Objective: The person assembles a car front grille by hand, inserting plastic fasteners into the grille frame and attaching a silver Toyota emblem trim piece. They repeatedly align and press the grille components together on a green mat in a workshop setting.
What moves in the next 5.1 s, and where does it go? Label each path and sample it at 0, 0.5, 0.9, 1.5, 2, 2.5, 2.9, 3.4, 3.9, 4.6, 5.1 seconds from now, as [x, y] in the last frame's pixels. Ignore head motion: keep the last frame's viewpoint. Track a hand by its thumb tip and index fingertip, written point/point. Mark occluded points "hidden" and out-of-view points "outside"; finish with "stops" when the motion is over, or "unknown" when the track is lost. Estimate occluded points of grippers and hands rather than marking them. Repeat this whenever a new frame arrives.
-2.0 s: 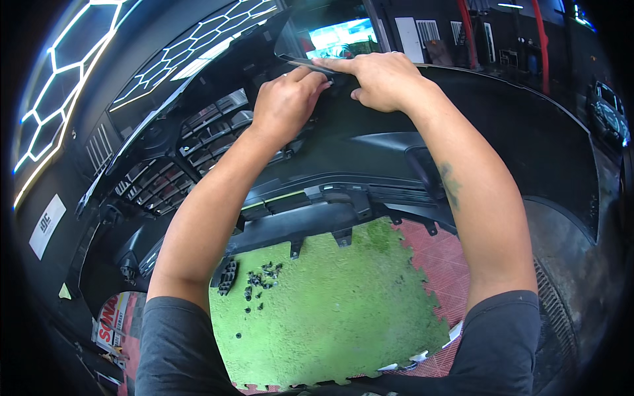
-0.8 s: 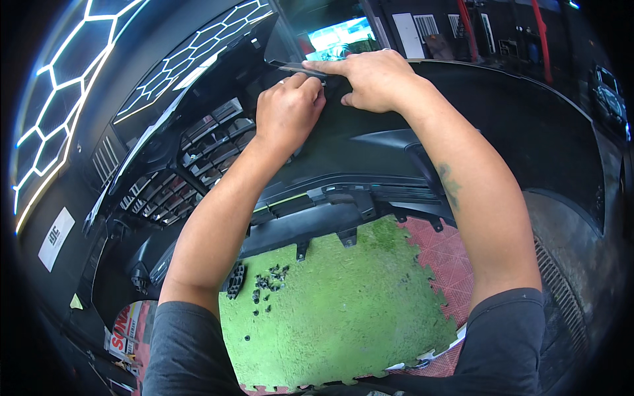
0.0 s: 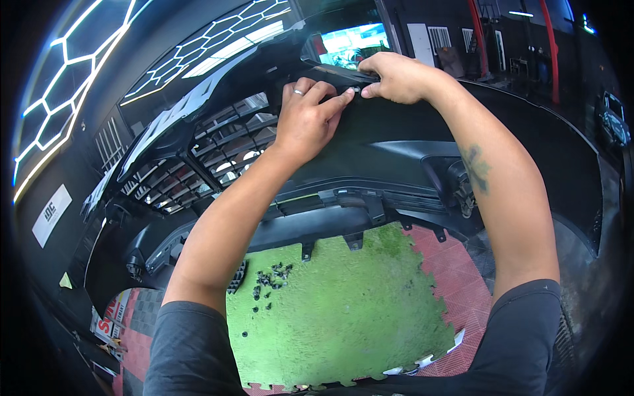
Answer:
black car bumper with grille: [297, 173] [296, 178] [289, 187] [294, 185] [280, 171] [277, 175] [258, 208] [229, 186] [201, 198] [207, 198] [211, 200]
left hand: [339, 109]/[353, 95] [343, 116]/[361, 97] [337, 119]/[362, 95] [341, 126]/[361, 98] [350, 88]/[357, 62] [351, 90]/[354, 71] [304, 146]/[306, 130] [146, 151]/[130, 127] [140, 139]/[133, 127] [145, 132]/[137, 122] [148, 129]/[144, 127]
right hand: [365, 95]/[365, 76] [369, 91]/[369, 76] [372, 93]/[368, 76] [373, 90]/[368, 73] [371, 90]/[371, 74] [369, 93]/[372, 78] [355, 89]/[358, 75] [360, 83]/[364, 70] [311, 70]/[326, 49] [347, 63]/[357, 58] [353, 66]/[354, 59]

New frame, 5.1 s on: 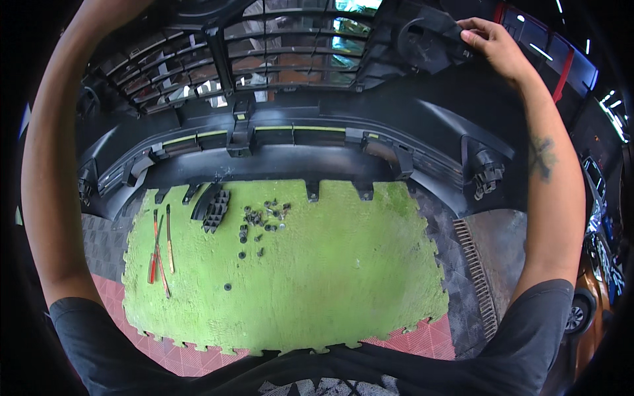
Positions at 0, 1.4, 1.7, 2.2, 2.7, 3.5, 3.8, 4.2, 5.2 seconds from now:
black car bumper with grille: [243, 99] [239, 95] [243, 94] [246, 95] [247, 94] [253, 94] [239, 101] [237, 101] [244, 121]
left hand: outside [158, 258]/[160, 258] [155, 252]/[159, 253] [147, 257]/[152, 258] [150, 246]/[154, 250] [218, 87]/[216, 73] [240, 76]/[226, 81] [238, 76]/[224, 83] [244, 74]/[236, 65]
right hand: [460, 34]/[455, 27] [450, 26]/[454, 24] [454, 29]/[455, 26] [457, 32]/[462, 27] [460, 32]/[460, 28] [467, 36]/[477, 29] [470, 36]/[478, 30] [470, 35]/[477, 27] [380, 101]/[392, 83]

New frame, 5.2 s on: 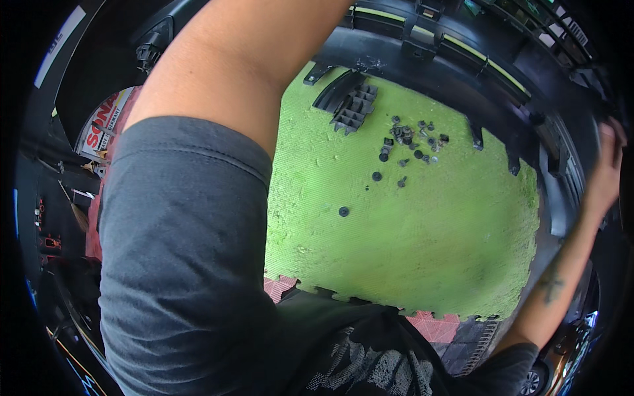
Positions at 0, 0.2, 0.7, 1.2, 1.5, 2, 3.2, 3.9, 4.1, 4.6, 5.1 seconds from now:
black car bumper with grille: [426, 20] [426, 21] [426, 15] outside outside outside outside outside outside [426, 8] [423, 7]
small silver screw: hidden hidden [413, 131] [465, 74] [497, 29] outside outside hidden hidden hidden hidden
right hand: [606, 127]/[612, 117] [451, 138]/[453, 130] [419, 134]/[417, 130] [466, 81]/[469, 77] [498, 33]/[503, 31] outside outside [477, 1]/outside [507, 76]/[505, 62] [445, 160]/[446, 152] [441, 155]/[446, 149]

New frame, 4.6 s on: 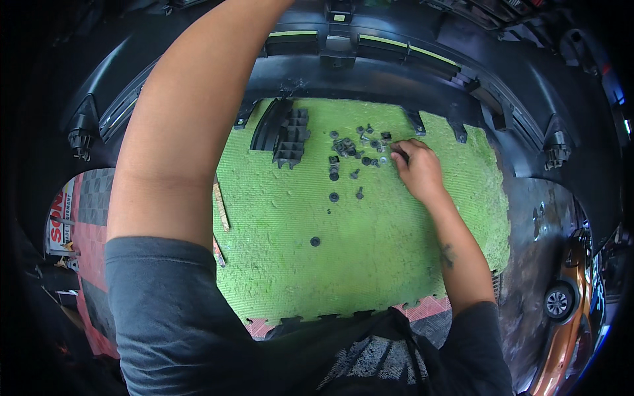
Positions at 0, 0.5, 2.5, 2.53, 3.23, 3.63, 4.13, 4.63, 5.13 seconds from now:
black car bumper with grille: [340, 15] [337, 14] outside outside outside [348, 1] outside outside [339, 15]
small silver screw: [390, 148] [387, 146] [402, 152] [402, 152] [398, 152] [406, 150] [406, 150] [407, 148] [421, 116]
right hand: [396, 156]/[394, 148] [390, 153]/[393, 145] [399, 155]/[401, 151] [399, 156]/[401, 151] [396, 155]/[398, 149] [405, 152]/[407, 146] [404, 153]/[407, 144] [406, 152]/[407, 147] [421, 120]/[421, 113]

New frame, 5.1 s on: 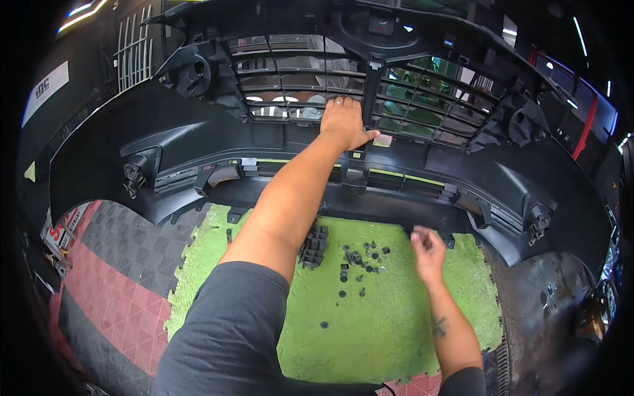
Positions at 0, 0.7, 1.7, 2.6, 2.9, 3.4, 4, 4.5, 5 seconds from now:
black car bumper with grille: [362, 150] [370, 157] [372, 156] [370, 160] [369, 160] [361, 158] [356, 181] [359, 158] [359, 154]
small silver screw: [415, 233] [407, 66] hidden [389, 62] [389, 63] hidden hidden hidden hidden
round black plastic clip: [324, 325] [324, 325] [324, 325] [324, 325] [324, 325] [324, 325] [324, 325] [336, 271] [333, 268]
right hand: [415, 236]/[415, 230] [410, 66]/[407, 60] [404, 58]/[394, 51] [399, 64]/[395, 59] [398, 65]/[395, 59] [400, 69]/[401, 61] [332, 337]/[335, 322] [343, 279]/[343, 273] [359, 266]/[376, 242]

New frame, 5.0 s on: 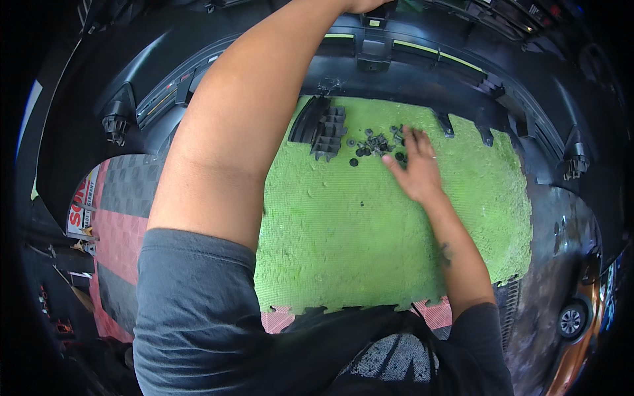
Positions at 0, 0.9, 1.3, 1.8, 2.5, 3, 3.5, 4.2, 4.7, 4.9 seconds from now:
black car bumper with grille: [374, 20] [378, 17] [392, 17] [380, 16] [404, 3] outside outside [384, 45] [356, 94] [372, 115]
left hand: outside outside [407, 1]/outside outside outside outside outside [310, 30]/[335, 23] [238, 195]/[256, 175] [248, 256]/[259, 239]

